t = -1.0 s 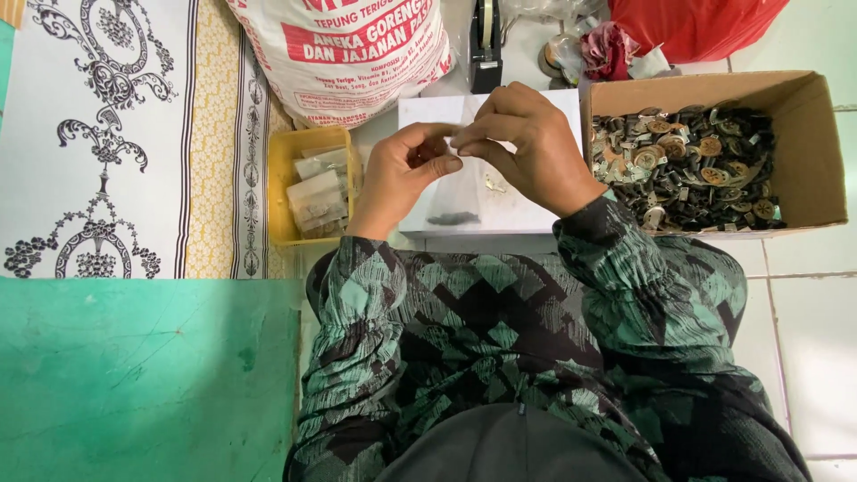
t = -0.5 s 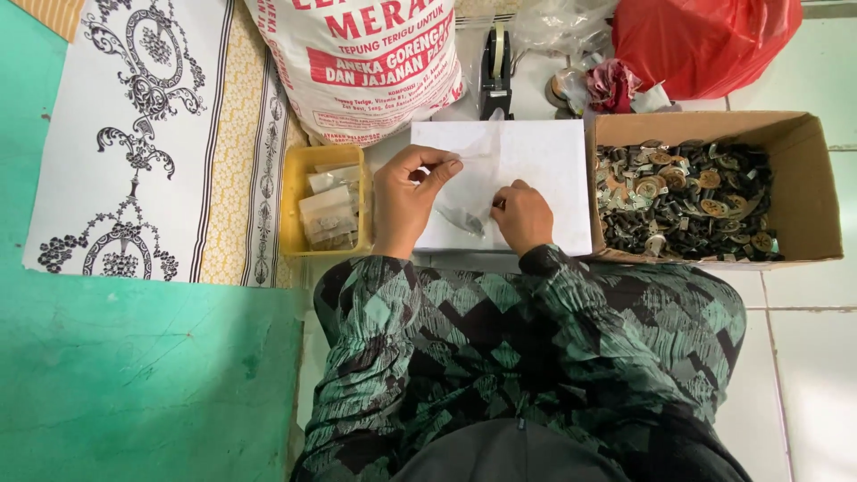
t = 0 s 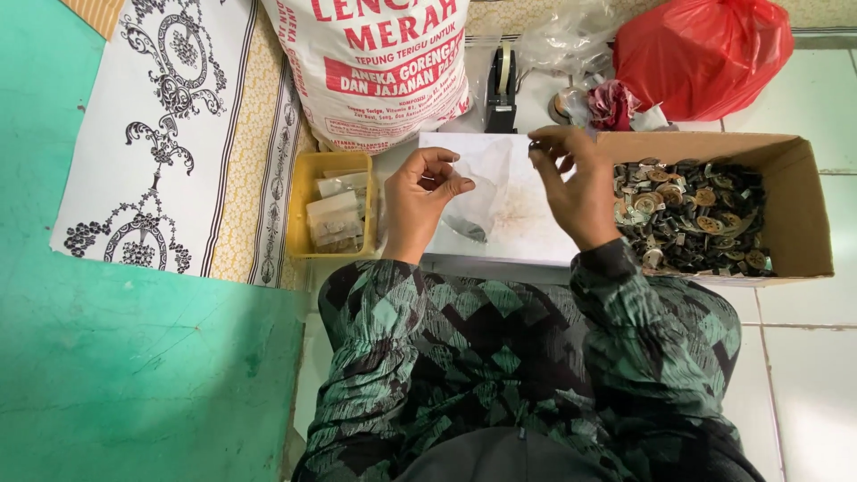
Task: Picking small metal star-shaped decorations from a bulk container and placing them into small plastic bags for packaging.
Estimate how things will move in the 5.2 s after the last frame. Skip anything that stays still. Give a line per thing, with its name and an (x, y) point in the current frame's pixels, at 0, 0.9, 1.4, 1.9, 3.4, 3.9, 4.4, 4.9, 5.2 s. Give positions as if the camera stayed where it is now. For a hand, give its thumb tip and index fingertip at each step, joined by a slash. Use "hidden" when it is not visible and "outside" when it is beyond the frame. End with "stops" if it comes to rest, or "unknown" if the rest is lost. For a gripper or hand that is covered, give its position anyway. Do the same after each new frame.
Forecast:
small clear plastic bag: (478, 194) (479, 201) (488, 199) (508, 224) (501, 199) (509, 203) (509, 193) (511, 200) (505, 204)
left hand: (476, 178)/(455, 162) (476, 174)/(459, 164) (505, 176)/(498, 170) (496, 228)/(490, 197) (494, 175)/(490, 165) (491, 171)/(489, 132) (524, 215)/(515, 180) (511, 194)/(501, 167) (483, 181)/(465, 139)
right hand: (534, 155)/(532, 136) (502, 185)/(521, 176) (504, 214)/(511, 163) (526, 150)/(523, 143) (524, 242)/(538, 205) (516, 225)/(517, 192) (511, 150)/(521, 118) (517, 137)/(530, 133) (510, 155)/(516, 147)

